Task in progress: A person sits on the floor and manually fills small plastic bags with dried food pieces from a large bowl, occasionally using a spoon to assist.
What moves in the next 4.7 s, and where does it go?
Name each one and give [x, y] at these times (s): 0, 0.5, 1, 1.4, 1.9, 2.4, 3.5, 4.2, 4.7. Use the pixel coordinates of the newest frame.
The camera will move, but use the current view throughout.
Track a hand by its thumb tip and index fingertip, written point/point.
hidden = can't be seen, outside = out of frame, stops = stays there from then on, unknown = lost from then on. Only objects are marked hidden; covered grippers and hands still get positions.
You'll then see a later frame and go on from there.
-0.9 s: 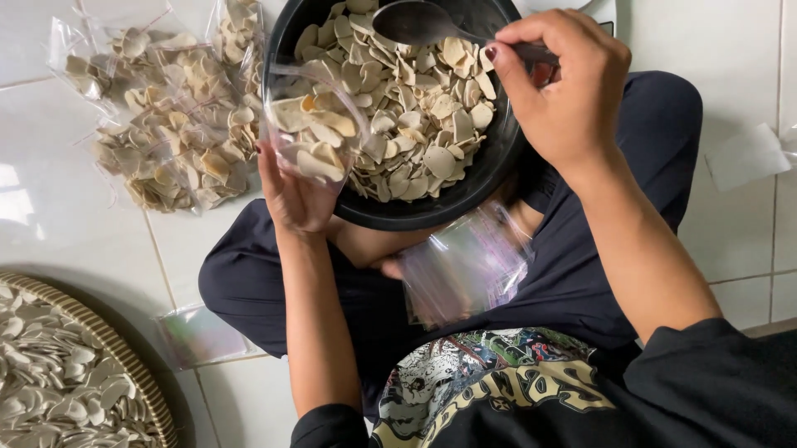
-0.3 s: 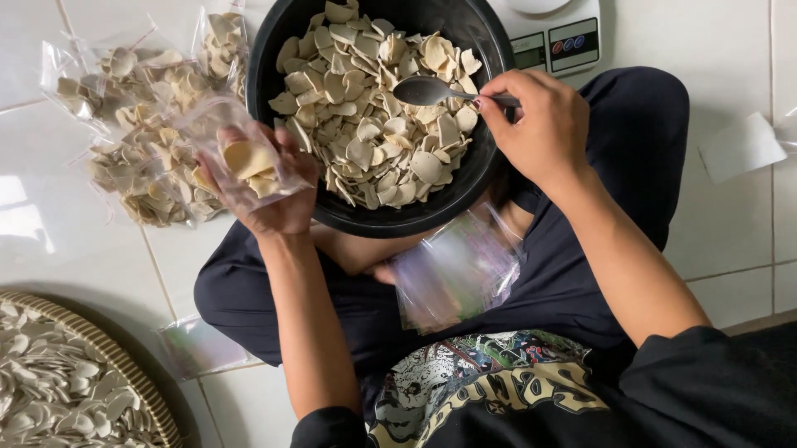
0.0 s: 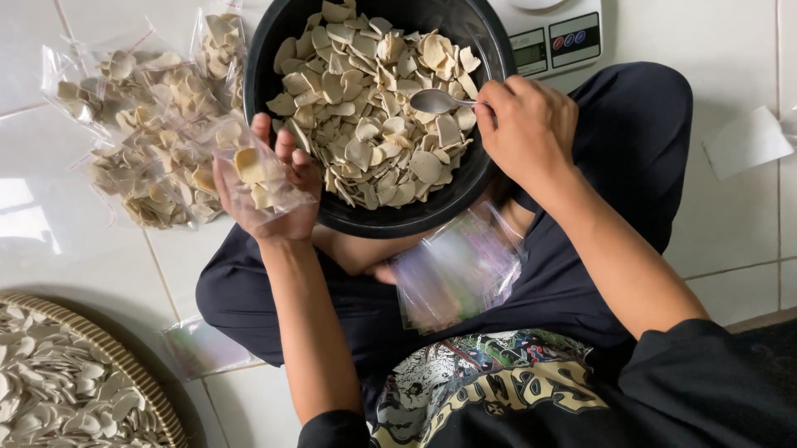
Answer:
metal spoon: [458, 103] [454, 132] [466, 122] [486, 119] [464, 143] [457, 148] [372, 89] [432, 140] [427, 145]
small clear plastic bag partly filled with dried chips: [258, 174] [310, 159] [307, 152] [302, 153] [302, 151] [311, 145] [339, 135] [317, 131] [318, 130]
left hand: [218, 155]/[262, 125] [280, 148]/[305, 132] [278, 151]/[300, 136] [274, 152]/[299, 133] [272, 152]/[296, 129] [275, 154]/[295, 127] [312, 169]/[299, 117] [287, 149]/[289, 116] [289, 150]/[294, 113]
right hand: [484, 100]/[488, 108] [472, 121]/[484, 126] [488, 112]/[495, 123] [510, 100]/[513, 116] [450, 155]/[462, 155] [438, 163]/[450, 161] [412, 81]/[424, 89] [447, 138]/[457, 139] [442, 145]/[446, 147]

